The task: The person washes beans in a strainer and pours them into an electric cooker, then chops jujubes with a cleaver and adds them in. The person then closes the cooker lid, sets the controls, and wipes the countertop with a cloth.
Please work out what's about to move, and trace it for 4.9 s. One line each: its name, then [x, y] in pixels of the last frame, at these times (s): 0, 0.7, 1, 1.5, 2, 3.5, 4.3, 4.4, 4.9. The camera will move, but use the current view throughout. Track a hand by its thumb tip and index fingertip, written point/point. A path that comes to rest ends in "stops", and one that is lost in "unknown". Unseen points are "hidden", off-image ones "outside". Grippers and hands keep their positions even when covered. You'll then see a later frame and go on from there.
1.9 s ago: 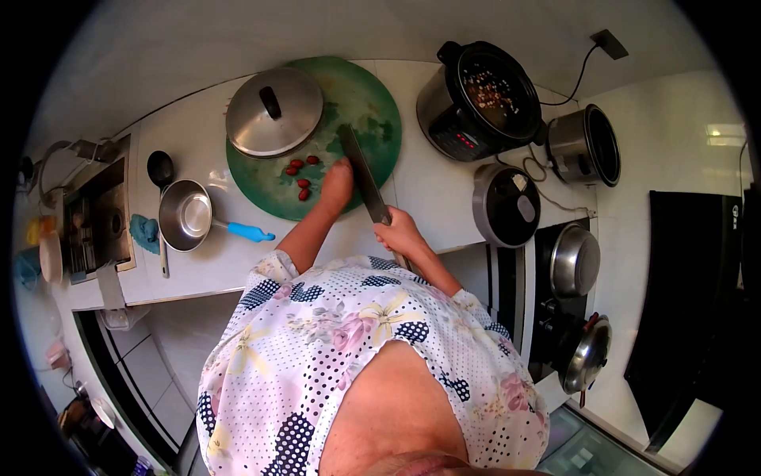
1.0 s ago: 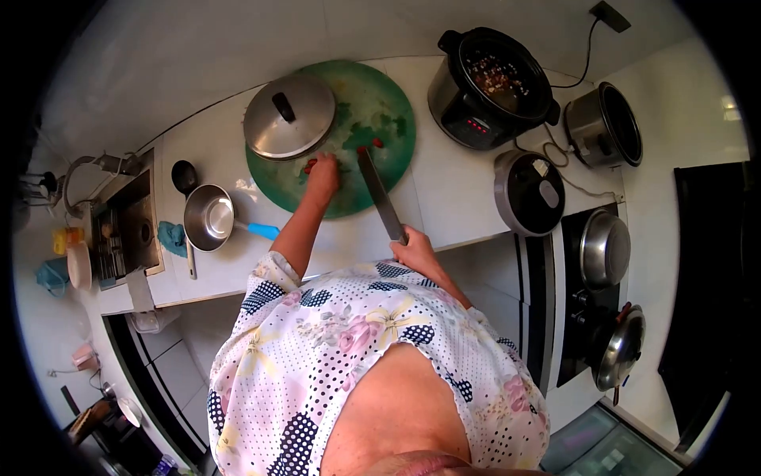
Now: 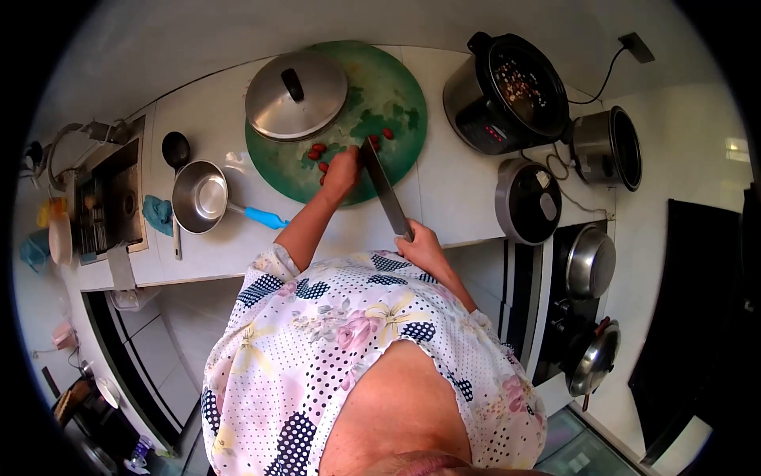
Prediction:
red jujube: [319, 148] [319, 148] [319, 148] [317, 142] [357, 158] [358, 155] hidden hidden hidden
red jujube: [323, 167] [323, 167] [323, 167] [323, 167] [323, 167] [323, 167] [345, 159] stops
left hand: [359, 160]/[356, 158] [354, 157]/[361, 151] [359, 158]/[358, 154] [330, 142]/[329, 137] [357, 167]/[360, 165] [354, 164]/[354, 159] [348, 165]/[344, 162] stops

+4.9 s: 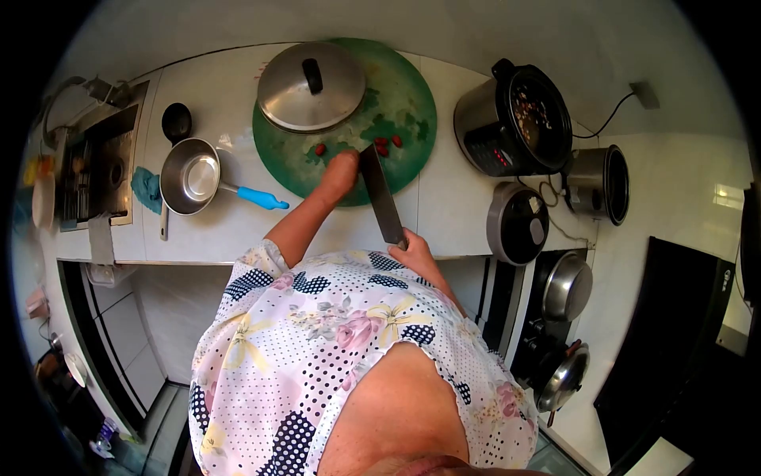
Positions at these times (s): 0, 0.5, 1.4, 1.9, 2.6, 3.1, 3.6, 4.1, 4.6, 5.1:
cleaver with wooden handle: [382, 198] [375, 184] [372, 198] [373, 202] [368, 189] [380, 197] [372, 198] [372, 202] [373, 199] [370, 195]
red jujube: hidden hidden [338, 178] [352, 170] [350, 163] [359, 155] stops
red jujube: [320, 150] [320, 150] [320, 150] [320, 150] [320, 150] [316, 146] [346, 174] [349, 170] stops
left hand: [350, 167]/[354, 164] [351, 162]/[353, 160] [336, 183]/[335, 177] [351, 176]/[349, 170] [350, 168]/[350, 161] [320, 148]/[323, 143] [346, 177]/[346, 176] [349, 177]/[346, 174] [345, 176]/[347, 170] [346, 170]/[344, 168]
right hand: [391, 246]/[393, 235] [381, 232]/[382, 228] [384, 249]/[384, 236] [384, 252]/[387, 237] [378, 240]/[379, 230] [388, 249]/[388, 239] [383, 249]/[385, 237] [385, 251]/[388, 237] [390, 245]/[391, 233] [386, 245]/[387, 233]

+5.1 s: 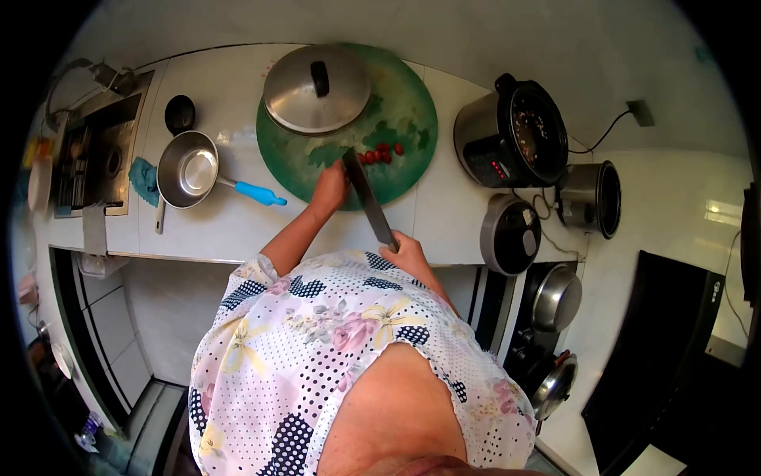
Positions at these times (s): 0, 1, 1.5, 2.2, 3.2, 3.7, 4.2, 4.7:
cleaver with wooden handle: [369, 200] [414, 99] [418, 61] [414, 56] stops
red jujube: [398, 149] [398, 149] [398, 149] [398, 149] [380, 160] [431, 157] hidden hidden
red jujube: [383, 148] [383, 148] [383, 148] [383, 148] [377, 155] [429, 152] hidden hidden
red jujube: [386, 157] [386, 157] [386, 157] [386, 157] [379, 165] [429, 160] hidden hidden
red jujube: [377, 156] [377, 156] [377, 156] [377, 156] [376, 161] [428, 155] hidden hidden
red jujube: [370, 157] [370, 157] [370, 157] [370, 157] [375, 157] [427, 150] hidden hidden
red jujube: [363, 158] [363, 158] [363, 158] [363, 158] [373, 164] [421, 152] hidden hidden
red jujube: [346, 170] [351, 169] [351, 169] [351, 169] [373, 167] [421, 156] hidden hidden
left hand: [347, 174]/[344, 172] [343, 176]/[340, 175] [342, 177]/[340, 175] [343, 180]/[340, 175] [368, 169]/[368, 150] [420, 160]/[428, 145] [549, 145]/[543, 110] [350, 261]/[345, 251]
right hand: [383, 249]/[385, 238] [448, 120]/[448, 112] [430, 39]/[428, 34] [421, 22]/[415, 18] [377, 173]/[379, 145] [435, 169]/[440, 149] [579, 167]/[578, 153] [529, 241]/[541, 233]

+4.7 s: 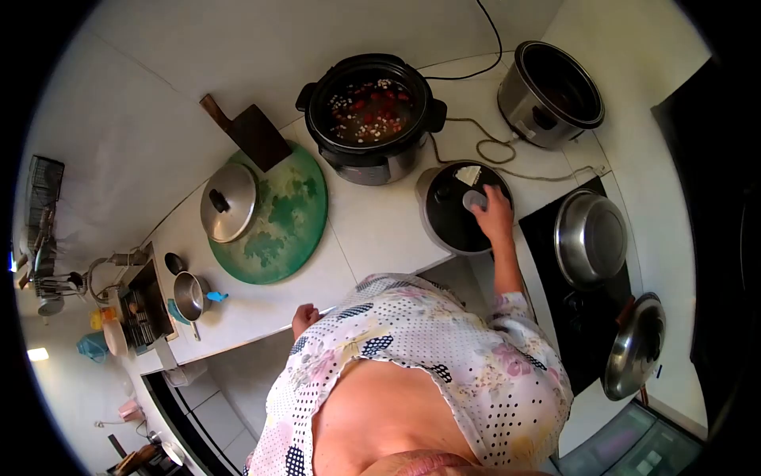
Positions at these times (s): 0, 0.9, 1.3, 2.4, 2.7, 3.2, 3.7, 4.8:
black and gray cooker lid: [465, 207] [501, 175] [409, 100] [386, 96] [390, 99] [377, 107] stops
left hand: [315, 312]/[311, 306] [311, 295]/[309, 284] [306, 293]/[304, 282] [315, 246]/[314, 234] [320, 222]/[320, 212] [334, 226]/[334, 218] [342, 211]/[342, 203] [328, 164]/[328, 160]
right hand: [475, 205]/[486, 187] [496, 180]/[521, 165] [375, 85]/[412, 77] [344, 79]/[379, 60] [354, 80]/[375, 60] [349, 93]/[355, 72] [339, 92]/[356, 71] [341, 79]/[376, 81]

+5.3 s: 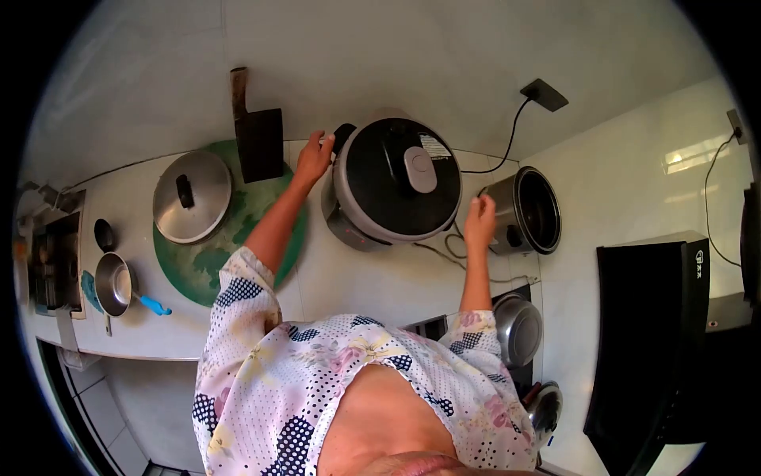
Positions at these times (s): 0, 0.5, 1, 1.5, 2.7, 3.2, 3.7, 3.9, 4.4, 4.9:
left hand: [331, 137]/[324, 135] [334, 140]/[333, 139] [338, 141]/[332, 141] [339, 136]/[335, 136] [335, 135]/[336, 139] stops
right hand: [475, 199]/[482, 196] [461, 198]/[457, 191] [463, 197]/[454, 190] [468, 191]/[480, 180] [397, 160]/[422, 151] [402, 161]/[421, 153] [402, 167]/[415, 151] stops

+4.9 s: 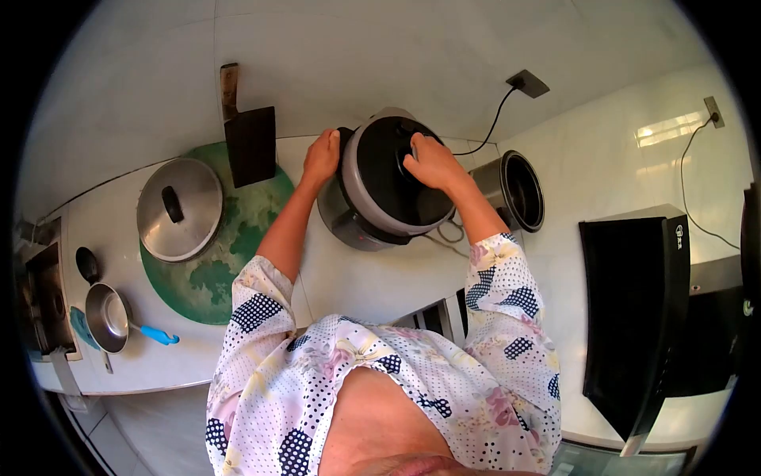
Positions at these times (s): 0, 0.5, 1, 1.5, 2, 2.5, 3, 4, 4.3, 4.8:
black and gray cooker lid: [400, 174] [394, 172] [405, 175] [406, 174] [381, 171] [372, 168] stops
left hand: [336, 131]/[335, 134] [338, 129]/[336, 132] [336, 131]/[329, 136] [447, 169]/[423, 133] [426, 163]/[415, 130] [437, 205]/[448, 185] [397, 238]/[396, 229] [318, 331]/[312, 326] [298, 343]/[291, 336] [285, 330]/[282, 324]
right hand: [408, 157]/[418, 145] [415, 146]/[427, 144] [445, 138]/[439, 146] [455, 216]/[442, 214] [449, 200]/[438, 201] [451, 202]/[438, 199] [446, 202]/[438, 198] [354, 285]/[358, 283] [365, 260]/[378, 246] [359, 242]/[384, 222]

